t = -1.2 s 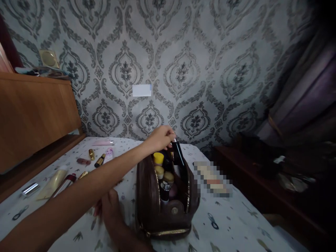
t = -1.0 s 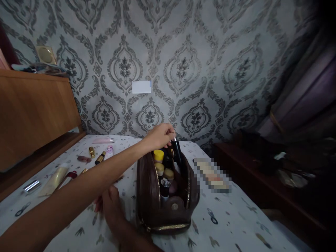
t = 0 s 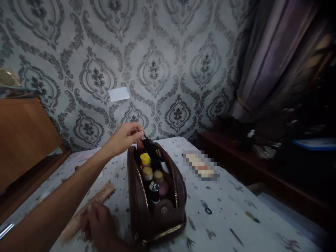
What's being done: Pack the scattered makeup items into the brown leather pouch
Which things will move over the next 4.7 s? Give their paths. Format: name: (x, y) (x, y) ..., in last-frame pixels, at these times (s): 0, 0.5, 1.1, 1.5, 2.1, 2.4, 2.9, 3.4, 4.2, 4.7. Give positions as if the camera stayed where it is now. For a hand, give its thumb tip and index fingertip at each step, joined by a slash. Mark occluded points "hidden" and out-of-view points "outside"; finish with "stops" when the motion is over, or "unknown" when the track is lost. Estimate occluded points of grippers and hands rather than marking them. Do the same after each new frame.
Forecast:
slim black cosmetic bottle: (149, 146) (137, 144) hidden hidden hidden hidden hidden hidden hidden hidden
left hand: (146, 134)/(144, 136) (136, 129)/(136, 131) (138, 150)/(139, 151) (137, 150)/(138, 151) (139, 147)/(140, 148) (140, 148)/(144, 150) (136, 136)/(138, 139) (114, 198)/(128, 183) outside (89, 236)/(93, 234)
right hand: (89, 200)/(83, 218) (87, 199)/(83, 217) (87, 197)/(87, 218) (87, 198)/(86, 218) (86, 198)/(85, 217) (88, 198)/(84, 217) (92, 199)/(84, 216) (87, 202)/(83, 216) (78, 210)/(80, 222) unknown

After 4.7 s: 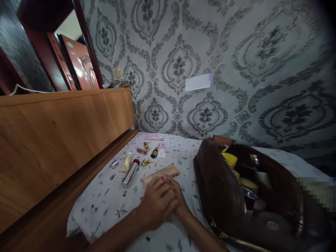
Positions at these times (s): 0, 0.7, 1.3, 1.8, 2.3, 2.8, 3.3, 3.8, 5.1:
gold pump top with thin stem: (145, 162) (145, 162) (147, 163) (148, 160) (156, 163) (158, 162) (159, 163) (158, 163) (225, 141)
left hand: (177, 198)/(176, 199) (146, 163)/(146, 162) (148, 163)/(146, 165) (153, 162)/(151, 157) (161, 164)/(160, 160) (161, 166)/(160, 158) (161, 165)/(160, 155) (160, 167)/(161, 153) (245, 148)/(231, 135)

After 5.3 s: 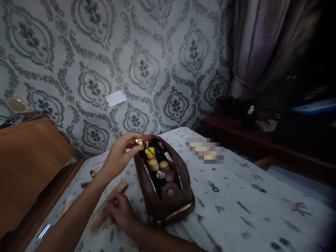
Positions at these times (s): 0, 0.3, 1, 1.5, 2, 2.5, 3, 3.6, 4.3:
gold pump top with thin stem: (140, 142) (151, 144) hidden hidden hidden hidden (154, 155) stops
left hand: (142, 147)/(143, 139) (151, 147)/(155, 143) (156, 152)/(156, 149) (157, 152)/(156, 150) (156, 153)/(155, 151) (156, 150)/(156, 149) (134, 151)/(139, 151) (109, 188)/(110, 189) (108, 202)/(111, 202)

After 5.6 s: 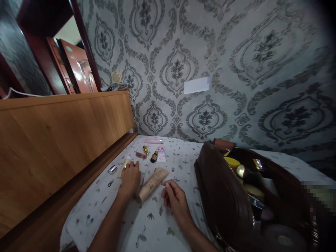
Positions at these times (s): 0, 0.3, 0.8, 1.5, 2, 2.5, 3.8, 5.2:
silver bottle with red collar: (131, 176) (131, 176) (131, 176) (131, 176) (131, 176) (129, 180) (145, 179) (150, 183)
silver bottle cap: (113, 169) (113, 169) (113, 169) (113, 169) (113, 169) (113, 169) (113, 169) (124, 164)
left hand: (138, 170)/(138, 166) (142, 169)/(142, 165) (153, 157)/(153, 155) (154, 160)/(152, 159) (144, 155)/(143, 155) (130, 168)/(130, 170) (145, 187)/(144, 170) (117, 168)/(124, 163)
right hand: (165, 182)/(162, 187) (166, 180)/(163, 186) (166, 181)/(163, 188) (166, 180)/(163, 188) (165, 181)/(163, 188) (164, 181)/(162, 187) (152, 196)/(153, 181) (152, 195)/(153, 188)

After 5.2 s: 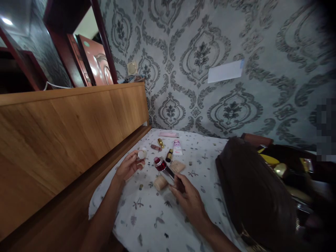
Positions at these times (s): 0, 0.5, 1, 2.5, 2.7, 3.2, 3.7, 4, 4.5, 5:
silver bottle cap: (142, 154) (150, 156) (147, 154) (146, 162) (147, 161) (147, 162) stops
left hand: (137, 156)/(142, 153) (150, 158)/(152, 151) (150, 155)/(152, 149) (147, 162)/(150, 157) (147, 162)/(150, 153) (146, 160)/(148, 150) (144, 159)/(147, 150) (148, 157)/(149, 158) stops

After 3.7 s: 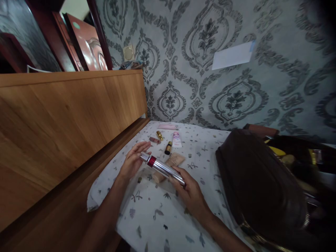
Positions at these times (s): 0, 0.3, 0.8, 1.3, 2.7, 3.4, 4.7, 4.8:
silver bottle with red collar: (166, 170) (166, 170) (168, 170) (167, 169) (168, 173) (145, 161) (147, 171) (147, 171)
silver bottle cap: (144, 157) (146, 157) (147, 156) (147, 156) (148, 159) (146, 141) (154, 153) (155, 153)
left hand: (142, 152)/(145, 143) (146, 150)/(147, 151) (145, 150)/(147, 149) (146, 151)/(148, 151) (149, 155)/(151, 158) (146, 150)/(147, 149) (156, 161)/(151, 158) (156, 160)/(151, 157)
right hand: (171, 177)/(169, 169) (171, 177)/(169, 169) (172, 176)/(170, 168) (172, 176)/(170, 168) (176, 174)/(170, 178) (172, 179)/(164, 181) (172, 183)/(176, 193) (173, 183)/(177, 194)

